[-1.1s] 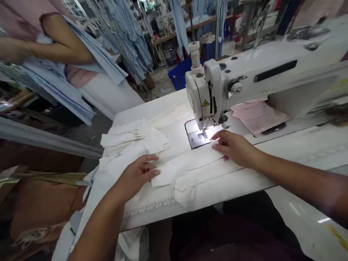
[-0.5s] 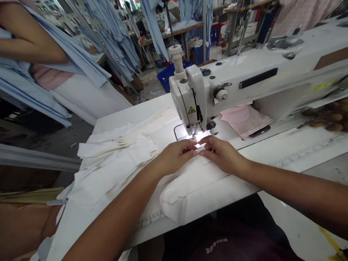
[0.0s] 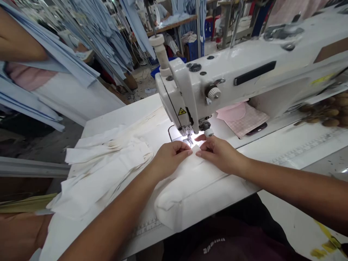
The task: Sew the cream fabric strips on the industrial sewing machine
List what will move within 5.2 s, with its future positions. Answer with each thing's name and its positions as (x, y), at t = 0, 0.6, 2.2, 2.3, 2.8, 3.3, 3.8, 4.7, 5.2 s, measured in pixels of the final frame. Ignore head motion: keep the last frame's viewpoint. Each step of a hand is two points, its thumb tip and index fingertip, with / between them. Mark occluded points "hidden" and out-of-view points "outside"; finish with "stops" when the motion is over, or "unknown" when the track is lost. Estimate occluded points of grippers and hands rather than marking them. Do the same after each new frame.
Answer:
cream fabric strip: (184, 164) (183, 162) (182, 154) (185, 154) (185, 159) (185, 161) (182, 167) (167, 176) (166, 182)
left hand: (192, 151)/(190, 154) (190, 151)/(187, 154) (184, 142)/(180, 143) (181, 145)/(183, 149) (177, 156)/(190, 159) (182, 156)/(190, 159) (178, 162)/(190, 162) (158, 167)/(170, 169) (189, 169)/(193, 172)
right hand: (196, 152)/(196, 146) (199, 151)/(192, 147) (197, 153)/(195, 151) (197, 153)/(195, 151) (198, 154)/(196, 154) (198, 155)/(196, 156) (199, 144)/(198, 145) (194, 155)/(200, 156) (199, 178)/(200, 182)

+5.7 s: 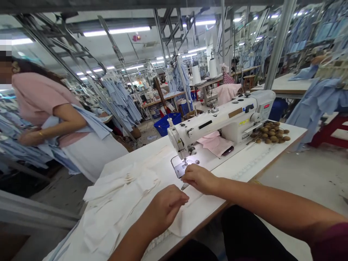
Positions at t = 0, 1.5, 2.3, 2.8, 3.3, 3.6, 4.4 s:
left hand: (182, 196)/(188, 203) (206, 210)/(216, 211) (183, 181)/(185, 185) (181, 175)/(182, 180) (181, 178)/(182, 182) (182, 179)/(183, 183) (178, 172)/(178, 178)
right hand: (184, 180)/(181, 182) (196, 179)/(196, 182) (196, 180)/(195, 186) unknown

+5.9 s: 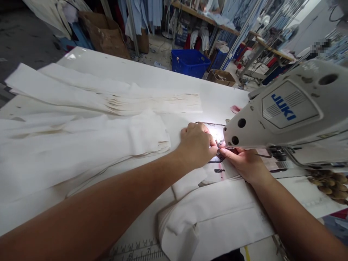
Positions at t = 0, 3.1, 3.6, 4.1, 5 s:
left hand: (213, 147)/(214, 153) (225, 146)/(221, 144) (220, 144)/(219, 140) (219, 143)/(221, 143) (217, 145)/(210, 151)

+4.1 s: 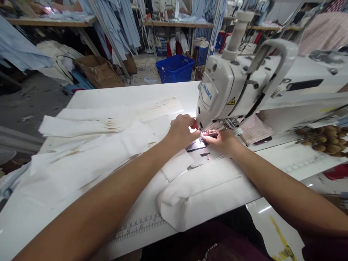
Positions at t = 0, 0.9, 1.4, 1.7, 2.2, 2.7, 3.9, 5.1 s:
cream fabric strip: (176, 166) (176, 166) (181, 163) (187, 159) (198, 156) (197, 150) stops
red thread snips: (212, 135) hidden hidden (230, 126) stops
left hand: (195, 132)/(196, 132) (191, 134)/(187, 140) (178, 160)/(181, 163) (191, 156)/(193, 159) (203, 149)/(206, 153) (203, 142)/(207, 144) (208, 148)/(207, 151) (208, 143)/(205, 147)
right hand: (204, 136)/(203, 137) (218, 130)/(216, 126) (222, 145)/(219, 149) (212, 157)/(195, 156) (221, 148)/(209, 149) (216, 146)/(207, 148) (215, 145)/(206, 145) (212, 142)/(209, 147)

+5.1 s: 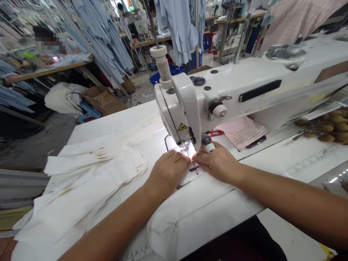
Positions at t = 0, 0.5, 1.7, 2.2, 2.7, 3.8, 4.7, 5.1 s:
cream fabric strip: (182, 169) (186, 175) (166, 179) (160, 173) (79, 225) (75, 194) stops
cream fabric strip: hidden hidden hidden hidden (192, 203) (199, 197) (208, 205) (207, 208)
left hand: (189, 161)/(189, 165) (188, 170)/(192, 172) (180, 155)/(179, 162) (167, 153)/(167, 141) (19, 218)/(23, 224) (208, 181)/(204, 186) (215, 181)/(224, 178) (217, 183)/(226, 185)
right hand: (196, 157)/(196, 162) (198, 167)/(195, 169) (194, 162)/(191, 159) (197, 159)/(199, 163) (203, 173)/(202, 174) (252, 224)/(237, 221) (234, 187)/(220, 179) (224, 181)/(218, 179)

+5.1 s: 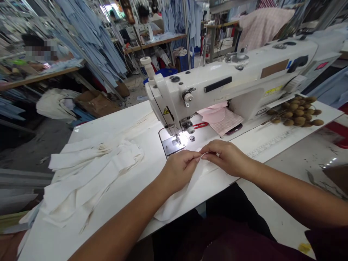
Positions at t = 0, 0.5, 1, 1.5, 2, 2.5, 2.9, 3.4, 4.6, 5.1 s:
cream fabric strip: (191, 178) (194, 167) (183, 171) (166, 162) (171, 160) (172, 158) (171, 160) (171, 155) (171, 154) (173, 153)
left hand: (197, 158)/(205, 159) (194, 165)/(197, 159) (158, 185)/(158, 176) (152, 156)/(154, 163) (177, 150)/(176, 155) (175, 148)/(174, 151) (175, 148)/(176, 152) (173, 145)/(167, 146) (172, 142)/(166, 145) (177, 151)/(178, 154)
right hand: (202, 155)/(199, 155) (202, 154)/(201, 145) (199, 148)/(199, 140) (180, 150)/(179, 146) (180, 147)/(179, 145) (181, 148)/(188, 153) (182, 148)/(180, 143) (186, 148)/(187, 151) (185, 148)/(179, 146) (187, 146)/(182, 148)

